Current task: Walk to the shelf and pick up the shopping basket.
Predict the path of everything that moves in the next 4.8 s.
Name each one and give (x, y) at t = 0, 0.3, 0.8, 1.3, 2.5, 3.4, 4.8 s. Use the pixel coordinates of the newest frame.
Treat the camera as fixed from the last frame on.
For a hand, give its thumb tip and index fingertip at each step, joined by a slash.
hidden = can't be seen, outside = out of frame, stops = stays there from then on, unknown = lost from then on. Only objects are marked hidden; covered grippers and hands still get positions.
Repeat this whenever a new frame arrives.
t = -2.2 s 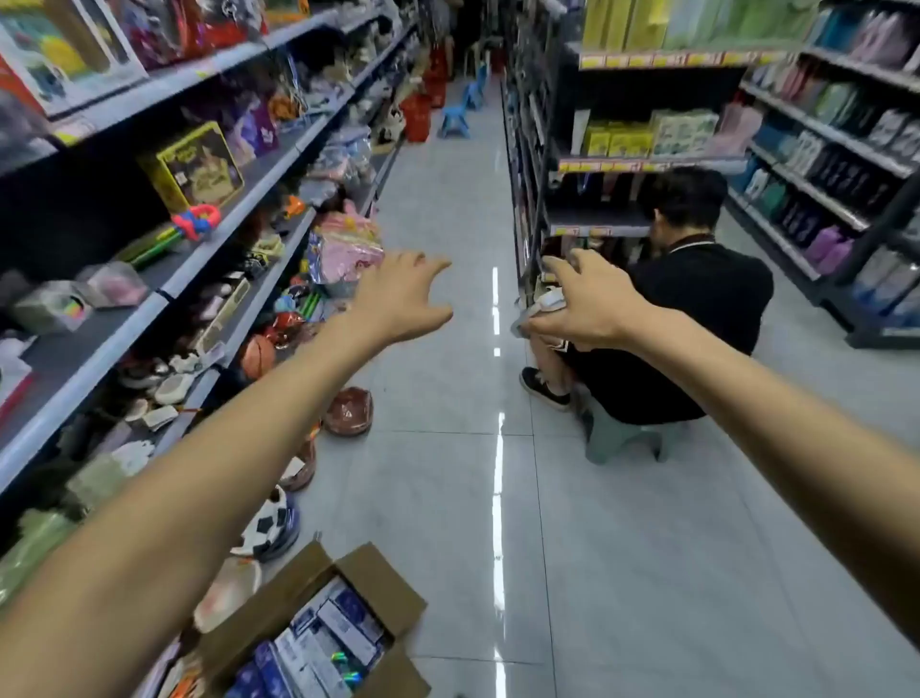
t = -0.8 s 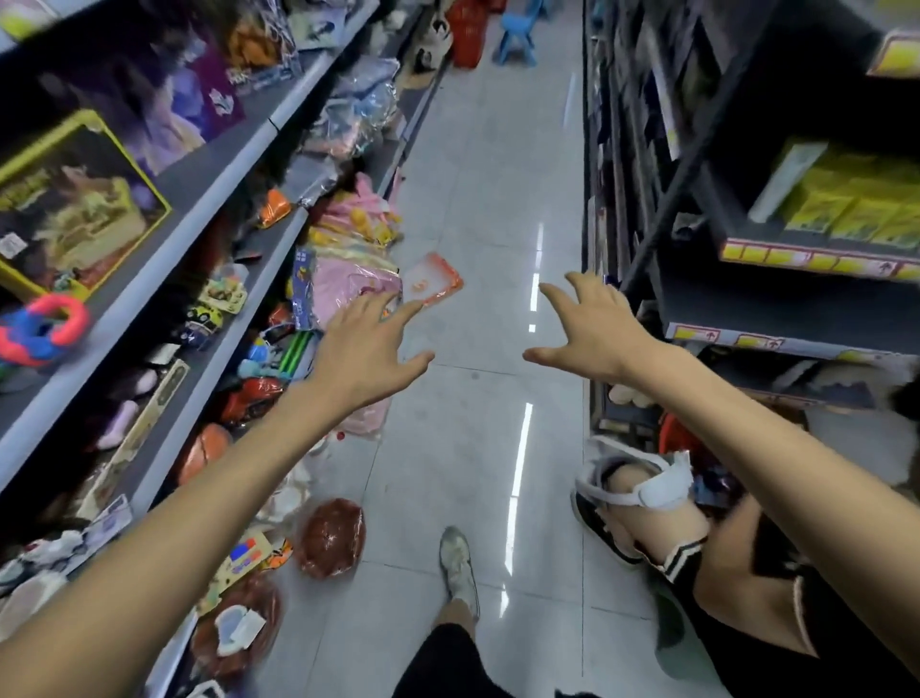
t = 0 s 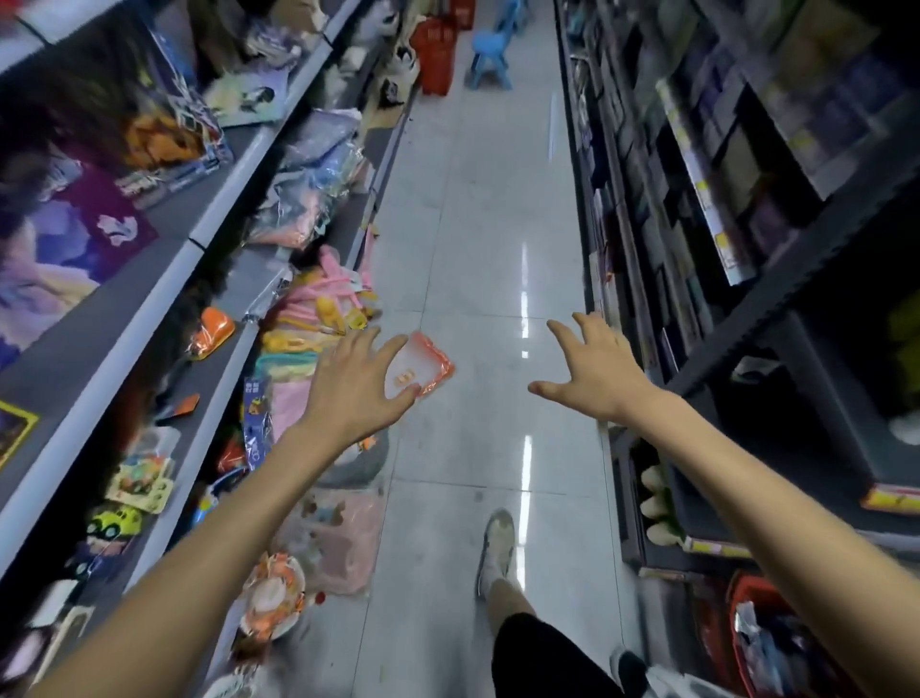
left hand: (414, 388)/(399, 346) (440, 241)/(425, 215) (447, 135)/(437, 115) (468, 59)/(460, 49) outside outside outside
right hand: (532, 382)/(556, 319) (527, 248)/(546, 202) (507, 131)/(522, 101) (518, 66)/(533, 44) outside outside outside

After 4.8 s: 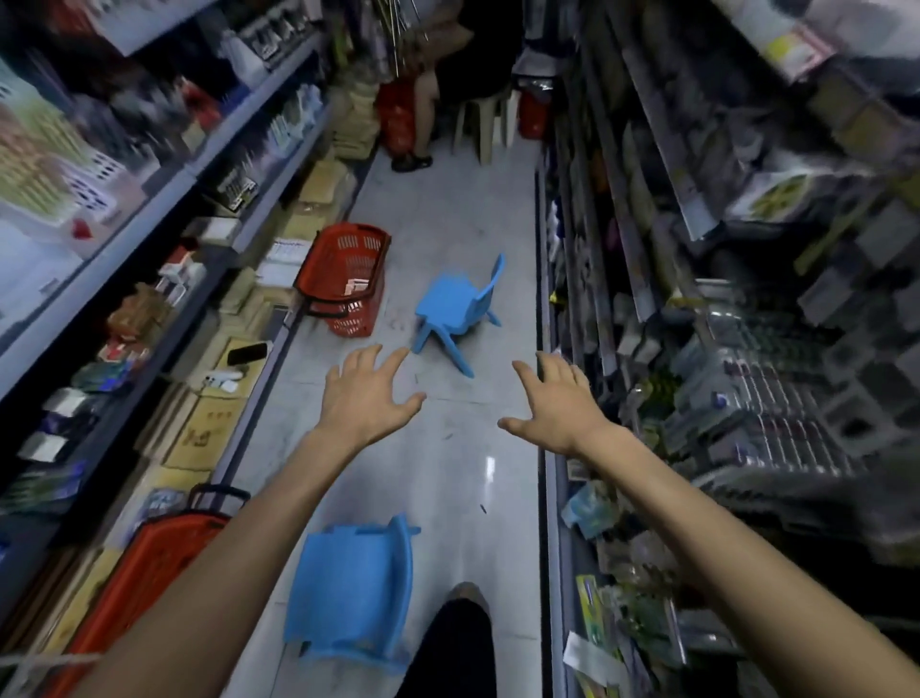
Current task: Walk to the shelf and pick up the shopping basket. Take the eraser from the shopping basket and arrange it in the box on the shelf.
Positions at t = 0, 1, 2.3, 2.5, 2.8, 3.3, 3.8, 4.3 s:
left hand: (421, 394)/(401, 349) (411, 167)/(390, 149) (266, 149)/(243, 152) (277, 163)/(250, 168) (308, 215)/(285, 219) (338, 264)/(321, 263) (342, 272)/(324, 267) (340, 275)/(321, 266)
right hand: (499, 416)/(519, 356) (436, 160)/(439, 129) (289, 141)/(274, 125) (297, 152)/(279, 144) (320, 197)/(319, 203) (350, 258)/(335, 256) (356, 261)/(335, 255) (362, 260)/(351, 255)

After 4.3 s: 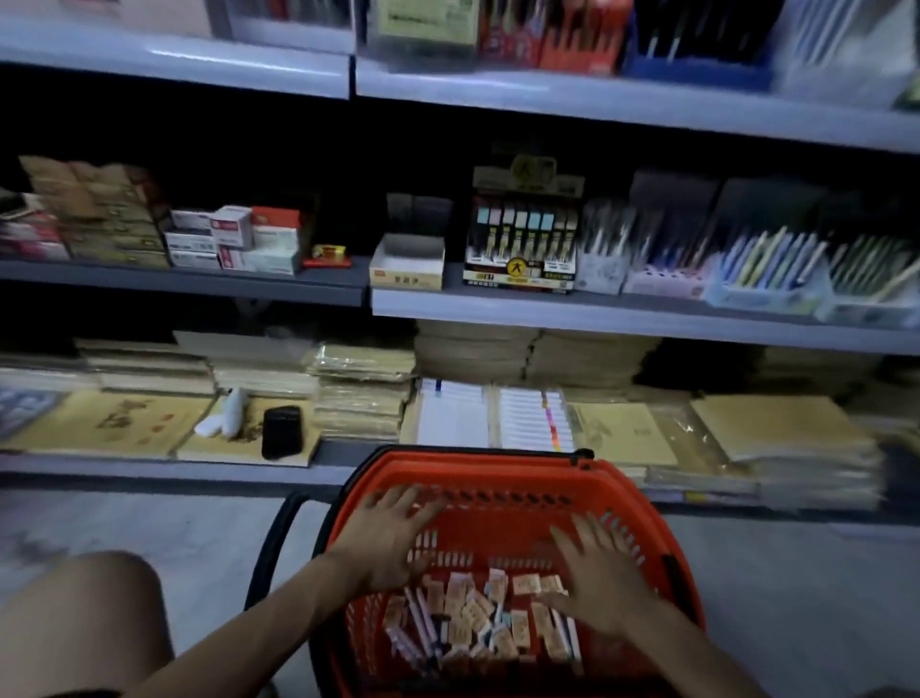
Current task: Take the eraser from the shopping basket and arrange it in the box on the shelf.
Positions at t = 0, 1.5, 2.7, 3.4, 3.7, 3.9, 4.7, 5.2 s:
red shopping basket: (503, 583) (492, 540) (394, 552) (328, 544) stops
bunch of tan-sleeved erasers: hidden hidden hidden hidden hidden hidden (308, 533) (276, 571)
left hand: (431, 555)/(445, 489) (391, 543)/(405, 480) (252, 581)/(264, 527) (253, 569)/(252, 519) (306, 591)/(322, 544) (301, 586)/(311, 550) (292, 515)/(323, 533) (294, 547)/(295, 546)
right hand: (541, 611)/(567, 563) (561, 573)/(574, 529) (499, 561)/(497, 516) (436, 567)/(429, 546) (430, 557)/(412, 549) (431, 552)/(409, 540) (316, 546)/(307, 529) (425, 594)/(421, 567)

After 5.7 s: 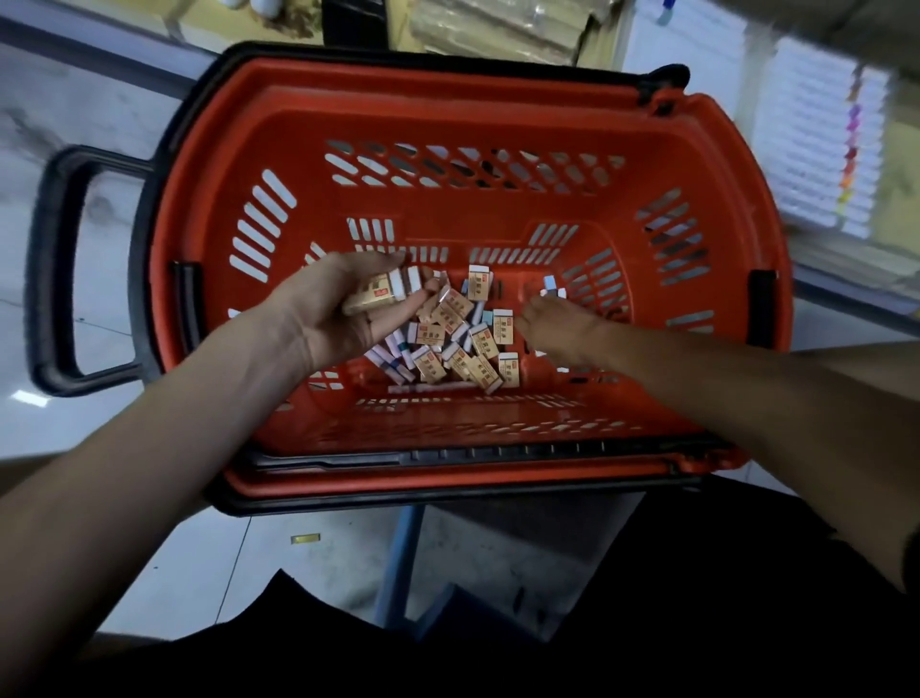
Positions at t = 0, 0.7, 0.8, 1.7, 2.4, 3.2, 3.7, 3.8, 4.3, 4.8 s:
bunch of tan-sleeved erasers: (382, 291) (382, 261) (377, 276) (340, 263) (316, 279) (310, 264) (299, 256) (299, 254) (301, 266) (305, 269)
left hand: (410, 269)/(415, 269) (378, 200)/(419, 228) (379, 223)/(404, 241) (364, 219)/(366, 225) (314, 229)/(348, 240) (312, 230)/(317, 218) (302, 230)/(301, 219) (303, 228)/(303, 217) (313, 231)/(316, 222) (323, 232)/(323, 235)
right hand: (523, 326)/(521, 309) (411, 277)/(380, 241) (371, 309)/(359, 258) (470, 274)/(492, 289) (443, 323)/(451, 291) (395, 206)/(395, 211) (417, 310)/(394, 278) (421, 301)/(405, 278) (412, 288)/(389, 273) (428, 299)/(393, 290)

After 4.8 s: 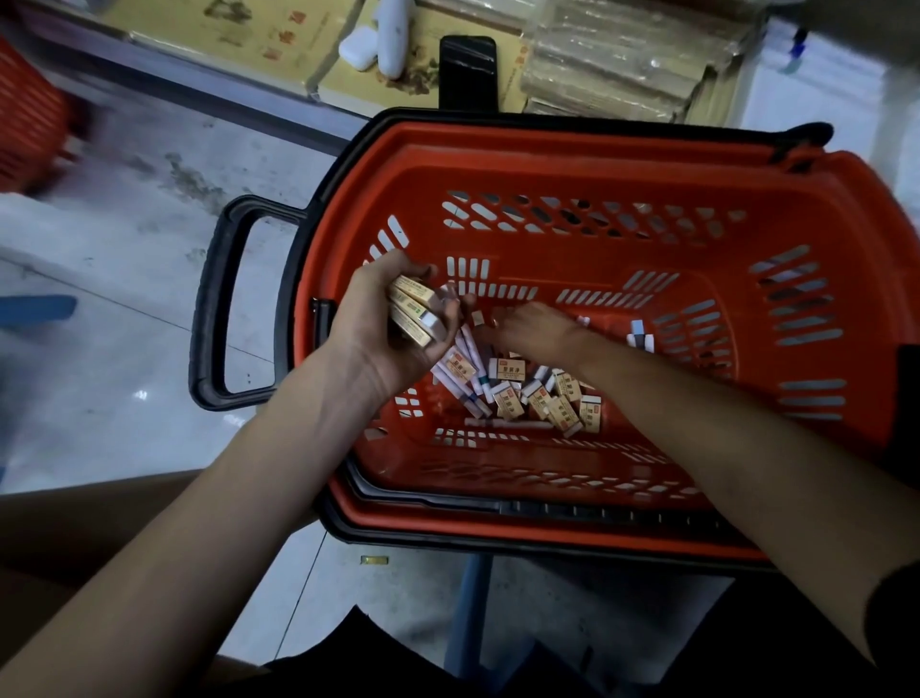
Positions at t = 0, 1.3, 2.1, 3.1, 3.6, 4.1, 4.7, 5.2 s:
bunch of tan-sleeved erasers: (418, 309) outside outside outside outside outside outside outside

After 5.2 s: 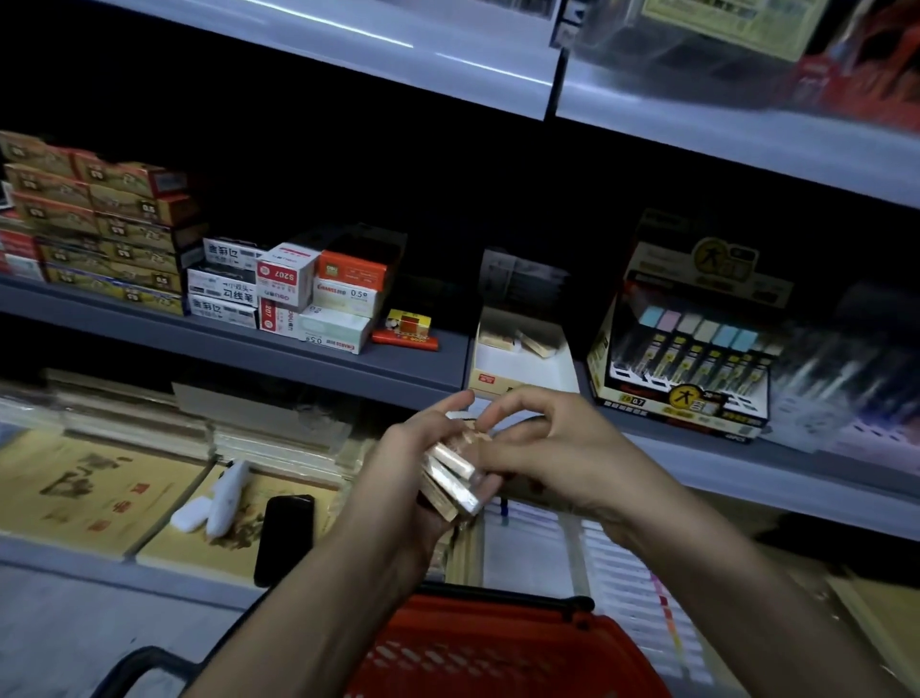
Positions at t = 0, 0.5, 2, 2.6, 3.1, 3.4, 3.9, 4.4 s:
bunch of tan-sleeved erasers: (450, 479) (423, 457) (464, 412) (448, 458) (452, 474) (458, 497) (443, 484) (425, 456)
white eraser in tan sleeve: (471, 440) (506, 348) (542, 384) (519, 344) (527, 353) (527, 353) hidden hidden
white eraser in tan sleeve: hidden hidden hidden (456, 445) (465, 437) (473, 456) (510, 315) (478, 342)
left hand: (462, 420)/(484, 389) (432, 419)/(454, 402) (484, 407)/(477, 327) (466, 400)/(480, 417) (454, 424)/(484, 410) (457, 429)/(488, 430) (441, 446)/(460, 444) (424, 433)/(452, 422)
right hand: (461, 457)/(476, 433) (514, 353)/(506, 343) (554, 380)/(547, 384) (544, 348)/(540, 347) (459, 451)/(464, 435) (470, 481)/(467, 460) (525, 311)/(528, 310) (501, 361)/(484, 366)

